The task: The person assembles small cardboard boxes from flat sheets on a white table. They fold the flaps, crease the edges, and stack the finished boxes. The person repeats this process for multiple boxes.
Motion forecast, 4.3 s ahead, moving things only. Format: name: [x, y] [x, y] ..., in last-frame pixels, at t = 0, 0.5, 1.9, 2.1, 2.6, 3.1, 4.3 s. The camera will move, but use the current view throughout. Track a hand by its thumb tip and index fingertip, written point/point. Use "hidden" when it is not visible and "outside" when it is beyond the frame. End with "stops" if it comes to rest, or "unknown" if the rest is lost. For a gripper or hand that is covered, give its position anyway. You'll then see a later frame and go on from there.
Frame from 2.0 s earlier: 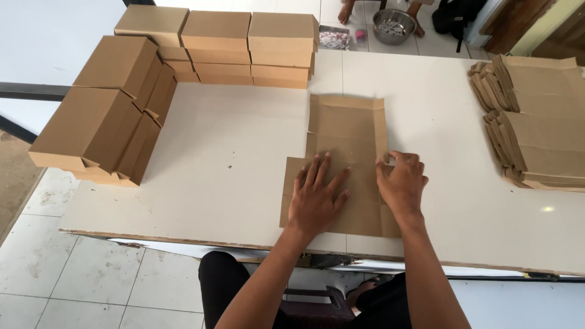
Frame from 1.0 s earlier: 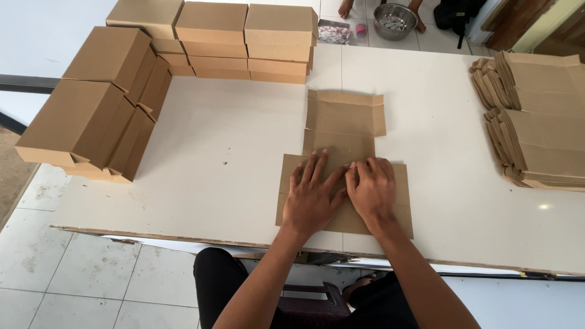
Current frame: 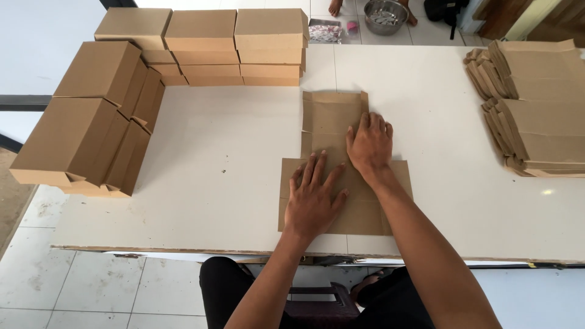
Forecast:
brown cardboard box blank: [342, 164] [340, 164] [344, 165] [344, 165] [344, 177] [340, 165] [336, 161]
left hand: [346, 190]/[344, 166] [346, 189]/[343, 165] [348, 189]/[346, 164] [349, 188]/[345, 165] [336, 200]/[347, 180] [368, 177]/[347, 152] [361, 174]/[352, 149]
right hand: [350, 129]/[364, 118] [347, 134]/[355, 129] [351, 109]/[345, 84] [339, 118]/[328, 105] [364, 139]/[363, 125] [419, 163]/[421, 158] [377, 172]/[392, 153]

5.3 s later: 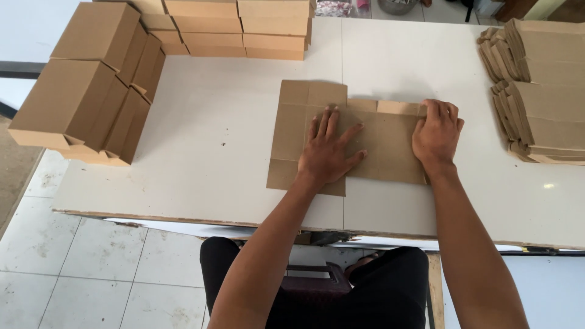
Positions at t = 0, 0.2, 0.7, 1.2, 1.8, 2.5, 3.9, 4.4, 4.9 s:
brown cardboard box blank: [347, 139] [346, 140] [345, 139] [350, 140] [350, 139] [349, 139] [353, 136] [357, 134] [359, 135]
left hand: [364, 152]/[360, 126] [363, 153]/[360, 126] [364, 152]/[359, 126] [362, 152]/[359, 126] [363, 151]/[360, 126] [336, 132]/[323, 111] [341, 107]/[346, 83] [346, 100]/[351, 81] [349, 122]/[347, 101]
right hand: [429, 123]/[424, 106] [425, 119]/[425, 118] [397, 134]/[405, 128] [375, 119]/[381, 113] [394, 129]/[411, 117] [358, 114]/[355, 97] [352, 118]/[353, 101] [357, 110]/[355, 99] [361, 112]/[353, 98]

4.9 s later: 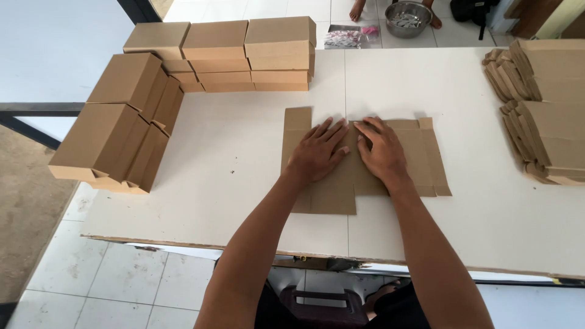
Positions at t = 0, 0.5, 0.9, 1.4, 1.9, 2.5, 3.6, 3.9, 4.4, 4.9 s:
brown cardboard box blank: [361, 160] [364, 161] [358, 160] [360, 160] [359, 161] [364, 161] [355, 156] [362, 172] [381, 179] [381, 180]
left hand: [349, 149]/[347, 128] [315, 144]/[308, 143] [314, 145]/[318, 130] [300, 121]/[315, 101] [315, 122]/[317, 106] [319, 150]/[325, 131] [333, 209]/[338, 183] [324, 209]/[318, 188] [317, 201]/[316, 167] [340, 234]/[330, 196]
right hand: [362, 138]/[354, 125] [362, 139]/[354, 124] [362, 139]/[355, 125] [366, 137]/[360, 124] [365, 140]/[360, 126] [364, 138]/[358, 126] [388, 147]/[381, 141] [378, 237]/[414, 217] [403, 252]/[443, 241] [410, 262]/[455, 240]

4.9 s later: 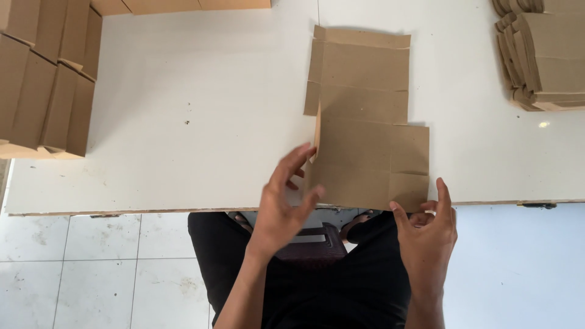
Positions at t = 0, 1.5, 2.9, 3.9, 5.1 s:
brown cardboard box blank: [366, 121] [350, 116] [348, 106] [330, 36] [326, 56]
left hand: [322, 188]/[308, 145] [315, 140]/[302, 134] [308, 130]/[301, 90] [296, 25]/[300, 23] [260, 47]/[273, 14]
right hand: [394, 206]/[439, 180] [403, 152]/[405, 166] [386, 133]/[393, 104] [365, 42]/[349, 33] [386, 50]/[365, 23]

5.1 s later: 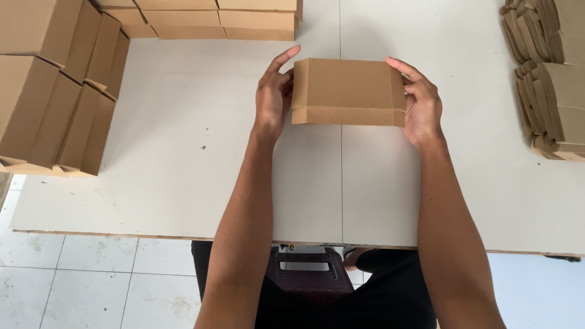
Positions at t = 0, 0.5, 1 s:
brown cardboard box blank: [348, 91] [347, 87] [350, 76]
left hand: [284, 79]/[298, 49] [321, 98]/[309, 45] [309, 69]/[300, 60]
right hand: [408, 90]/[388, 62] [384, 82]/[389, 62] [382, 80]/[397, 64]

